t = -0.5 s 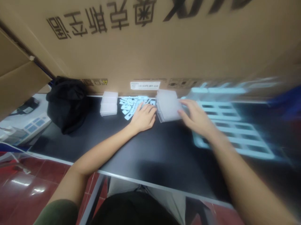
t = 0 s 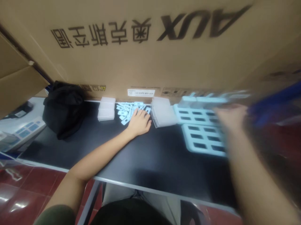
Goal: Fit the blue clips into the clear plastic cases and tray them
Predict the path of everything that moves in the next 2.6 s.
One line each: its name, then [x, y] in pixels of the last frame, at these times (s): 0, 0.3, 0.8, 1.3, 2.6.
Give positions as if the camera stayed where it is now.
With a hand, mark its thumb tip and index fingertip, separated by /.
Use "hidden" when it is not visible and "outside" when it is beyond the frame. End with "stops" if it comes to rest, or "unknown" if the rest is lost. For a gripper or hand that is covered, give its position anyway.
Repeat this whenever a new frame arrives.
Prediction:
clear plastic case with blue cap: [219, 103] [219, 102] [220, 100] [210, 81] [124, 100]
left hand: [151, 121]/[149, 118] [150, 121]/[148, 117] [132, 129]/[133, 126] [132, 131]/[134, 129] [132, 133]/[133, 133]

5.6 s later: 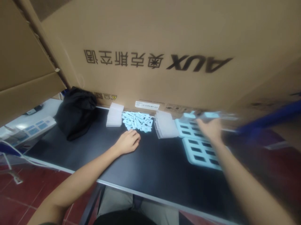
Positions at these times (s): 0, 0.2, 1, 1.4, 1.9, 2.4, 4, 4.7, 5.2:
clear plastic case with blue cap: hidden hidden [150, 109] [142, 110] hidden hidden hidden hidden hidden
clear plastic case with blue cap: [189, 117] [189, 117] [189, 117] [189, 117] [189, 117] [189, 117] hidden [153, 107] [138, 109]
left hand: [138, 140]/[138, 141] [138, 140]/[138, 141] [137, 139]/[137, 139] [137, 139]/[137, 139] [138, 141]/[138, 141] [136, 136]/[137, 137] [104, 104]/[104, 102] [112, 105]/[107, 105] [110, 108]/[108, 106]

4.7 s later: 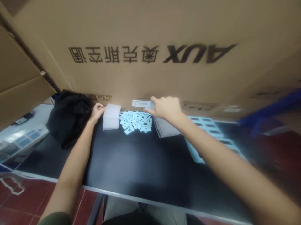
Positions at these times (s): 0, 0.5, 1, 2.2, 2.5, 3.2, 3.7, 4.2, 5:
clear plastic case with blue cap: [151, 106] [135, 109] hidden hidden hidden hidden hidden hidden hidden
narrow stack of clear plastic cases: [111, 117] [111, 117] [111, 117] [111, 117] [111, 117] [118, 116] [112, 113] [112, 113] [113, 110]
wide stack of clear plastic cases: [166, 128] [166, 128] [166, 128] [166, 128] [166, 128] [160, 121] [162, 118] [161, 116] [145, 106]
left hand: [107, 107]/[102, 107] [106, 110]/[104, 108] [105, 110]/[105, 109] [98, 117]/[97, 110] [110, 136]/[103, 112] [132, 140]/[129, 121] [133, 142]/[133, 131] [137, 145]/[138, 140] [110, 114]/[109, 106]
right hand: [145, 108]/[154, 102] [129, 117]/[137, 107] [112, 127]/[111, 117] [176, 131]/[184, 114] [166, 139]/[175, 117] [152, 133]/[155, 121] [134, 117]/[137, 109] [160, 122]/[166, 110] [147, 111]/[150, 104]

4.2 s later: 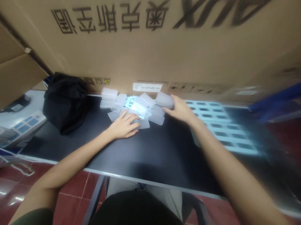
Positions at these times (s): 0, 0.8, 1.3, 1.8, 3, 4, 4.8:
narrow stack of clear plastic cases: [109, 97] [112, 95] [114, 90] [126, 94] hidden hidden hidden
wide stack of clear plastic cases: [164, 101] [147, 89] [152, 102] hidden hidden hidden hidden
flat blue clip: hidden hidden hidden hidden [135, 120] [141, 117] [150, 129]
left hand: [137, 130]/[139, 125] [108, 100]/[107, 91] [109, 97]/[109, 89] [119, 98]/[123, 93] [124, 127]/[123, 108] [138, 121]/[139, 116] [150, 132]/[150, 130]
right hand: [163, 107]/[170, 94] [148, 95]/[153, 87] [148, 106]/[151, 88] [153, 118]/[152, 107] [145, 124]/[153, 108] [154, 119]/[151, 111] [163, 118]/[164, 106]

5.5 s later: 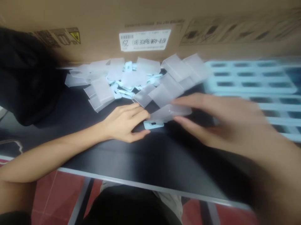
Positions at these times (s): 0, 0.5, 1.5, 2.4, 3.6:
clear plastic case: [170, 112] [155, 120] [149, 121] [145, 132] [134, 124]
flat blue clip: [153, 124] [152, 125] hidden [129, 135] [144, 124]
left hand: [148, 129]/[146, 122] [146, 128]/[144, 119] [143, 128]/[146, 118] [133, 139]/[132, 131] [139, 134]/[134, 124]
right hand: [178, 118]/[165, 105] [167, 123]/[152, 117] [158, 127]/[137, 119] [122, 94]/[119, 95] [145, 143]/[144, 105]

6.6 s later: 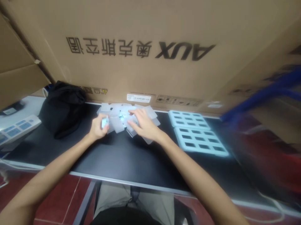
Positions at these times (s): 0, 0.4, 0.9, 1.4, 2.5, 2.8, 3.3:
clear plastic case: [104, 123] [152, 133] [184, 108] [180, 108] stops
flat blue clip: [105, 122] [153, 133] [189, 106] [182, 105] stops
left hand: [109, 123]/[108, 118] [151, 141]/[154, 127] [158, 156]/[164, 154] [157, 159]/[159, 157] stops
right hand: [128, 122]/[126, 113] [148, 139]/[146, 128] [189, 109]/[186, 106] [185, 107]/[182, 107] unknown

